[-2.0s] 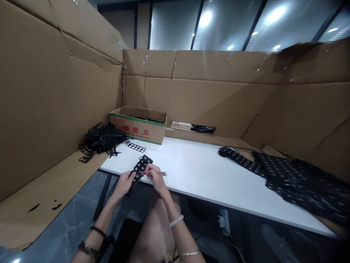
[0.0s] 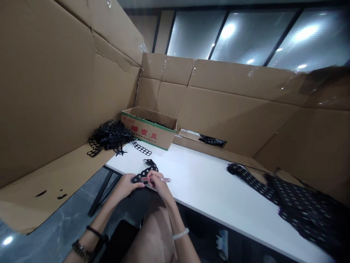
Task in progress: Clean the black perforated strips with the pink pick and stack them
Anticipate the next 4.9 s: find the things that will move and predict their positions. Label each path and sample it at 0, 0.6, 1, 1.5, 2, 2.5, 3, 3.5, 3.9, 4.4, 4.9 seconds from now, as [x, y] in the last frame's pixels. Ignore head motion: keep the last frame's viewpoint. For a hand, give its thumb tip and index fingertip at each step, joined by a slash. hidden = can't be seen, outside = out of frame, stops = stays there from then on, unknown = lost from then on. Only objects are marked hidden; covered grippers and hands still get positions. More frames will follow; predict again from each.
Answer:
black perforated strip: [143, 175] [145, 175] [146, 174] [148, 173] [152, 170] [148, 173] [148, 174] [145, 172] [142, 172] [141, 172] [147, 171]
pink pick: [157, 180] [153, 188] [154, 190] [148, 197] [155, 191] [163, 186] [154, 196] [160, 186] [156, 183] [154, 185] [141, 192]
left hand: [144, 183]/[137, 185] [136, 179]/[137, 184] [136, 178]/[138, 183] [137, 178]/[138, 182] [142, 177]/[143, 183] [141, 176]/[141, 182] [141, 177]/[141, 183] [140, 175]/[140, 180] [138, 176]/[139, 181] [138, 178]/[138, 182] [134, 175]/[136, 180]
right hand: [150, 176]/[149, 181] [148, 183]/[145, 189] [149, 183]/[145, 189] [144, 185]/[141, 190] [149, 175]/[147, 180] [153, 179]/[153, 186] [149, 184]/[147, 191] [153, 175]/[151, 179] [146, 174]/[145, 180] [144, 177]/[142, 182] [139, 176]/[136, 182]

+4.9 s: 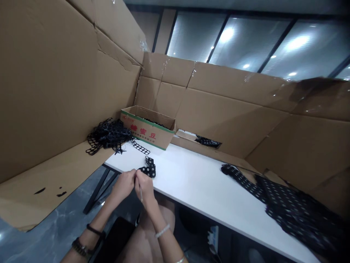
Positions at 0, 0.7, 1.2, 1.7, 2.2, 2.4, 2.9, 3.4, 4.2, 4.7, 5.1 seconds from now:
pink pick: [141, 191] [160, 174] [155, 176] [158, 175] [159, 175] [157, 179] [143, 192] [161, 179] [143, 188] [166, 176] [176, 169]
left hand: [133, 174]/[136, 179] [135, 170]/[135, 175] [134, 170]/[134, 176] [140, 172]/[139, 176] [138, 173]/[135, 177] [139, 173]/[139, 177] [136, 173]/[138, 178] [135, 170]/[136, 176] [133, 172]/[136, 175] [133, 168]/[132, 174] [131, 167]/[133, 168]
right hand: [139, 175]/[136, 181] [152, 166]/[151, 171] [147, 171]/[146, 175] [149, 169]/[148, 173] [151, 169]/[152, 173] [147, 172]/[146, 176] [140, 176]/[138, 181] [151, 170]/[151, 175] [138, 174]/[136, 179] [159, 167]/[155, 169] [180, 171]/[177, 162]

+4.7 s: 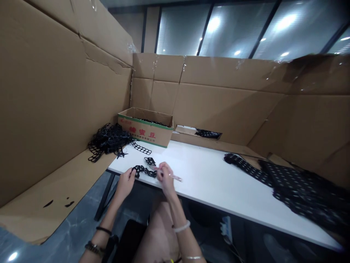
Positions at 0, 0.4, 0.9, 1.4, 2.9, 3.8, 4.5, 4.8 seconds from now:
black perforated strip: [147, 171] [149, 170] [147, 172] [158, 192] [126, 192] [148, 193] [150, 199] [130, 183]
pink pick: [170, 175] [179, 166] stops
left hand: [136, 170]/[136, 177] [134, 169]/[136, 171] [146, 175]/[148, 176] [159, 191]/[160, 189] [127, 169]/[129, 170] [152, 187]/[150, 199] [145, 177]/[144, 186] [118, 164]/[116, 173]
right hand: [162, 166]/[159, 169] [184, 168]/[179, 159] [151, 170]/[146, 183] [163, 187]/[159, 199] [140, 190]/[131, 181] [155, 185]/[160, 187] [160, 180]/[156, 192] [261, 203]/[232, 206]

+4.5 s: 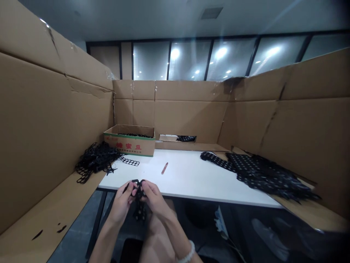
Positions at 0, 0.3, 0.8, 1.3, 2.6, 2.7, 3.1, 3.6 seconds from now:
black perforated strip: [138, 197] [121, 189] [125, 190] [118, 185] [122, 188] [124, 188] [124, 184] [116, 184]
small black ring piece: hidden [210, 185] [154, 160] [126, 168] hidden hidden hidden hidden
left hand: [133, 180]/[133, 189] [109, 176]/[108, 183] [115, 177]/[116, 182] [109, 173]/[109, 176] [121, 173]/[122, 182] [122, 173]/[122, 183] [118, 173]/[115, 180] [108, 174]/[106, 178]
right hand: [144, 179]/[143, 191] [203, 177]/[192, 185] [158, 127]/[161, 124] [132, 179]/[132, 168] [123, 173]/[123, 186] [125, 174]/[123, 186] [140, 172]/[140, 184] [150, 120]/[154, 116]

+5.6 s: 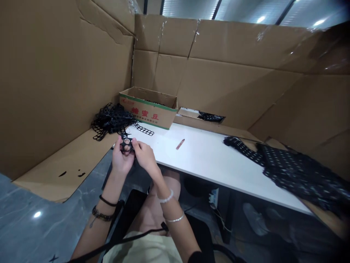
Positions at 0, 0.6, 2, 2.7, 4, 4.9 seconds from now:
black perforated strip: [127, 145] [136, 149] [137, 151] [144, 151] [145, 155] [150, 158]
pink pick: [180, 144] [180, 144] [180, 144] [180, 144] hidden [168, 152]
right hand: [133, 139]/[132, 152] [146, 141]/[140, 145] [144, 153]/[140, 154] [159, 147]/[152, 146] unknown

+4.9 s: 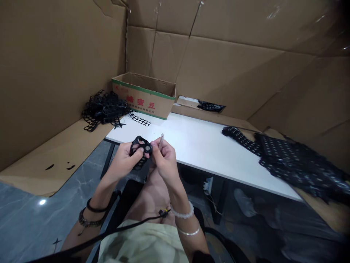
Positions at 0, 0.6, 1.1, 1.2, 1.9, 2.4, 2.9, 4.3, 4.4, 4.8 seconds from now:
black perforated strip: [142, 150] [141, 154] [144, 153] [139, 150] [137, 153] [137, 151] [136, 150] [136, 156] [136, 156] [136, 160]
pink pick: [161, 143] [149, 148] [164, 138] [193, 157] [160, 160] [157, 162] [146, 166] [157, 172] [157, 172] [156, 167]
left hand: [144, 148]/[146, 157] [143, 144]/[140, 155] [142, 146]/[137, 157] [139, 140]/[137, 156] [132, 133]/[136, 152] [132, 134]/[137, 152] [137, 149]/[134, 159] [132, 148]/[131, 155] [132, 147]/[131, 155] [132, 149]/[136, 155]
right hand: [152, 141]/[153, 150] [147, 149]/[143, 146] [161, 139]/[155, 144] [196, 145]/[174, 144] [157, 152]/[146, 150] [153, 153]/[144, 152] [139, 156]/[136, 157] [154, 165]/[147, 170] [154, 165]/[147, 170] [153, 162]/[147, 167]

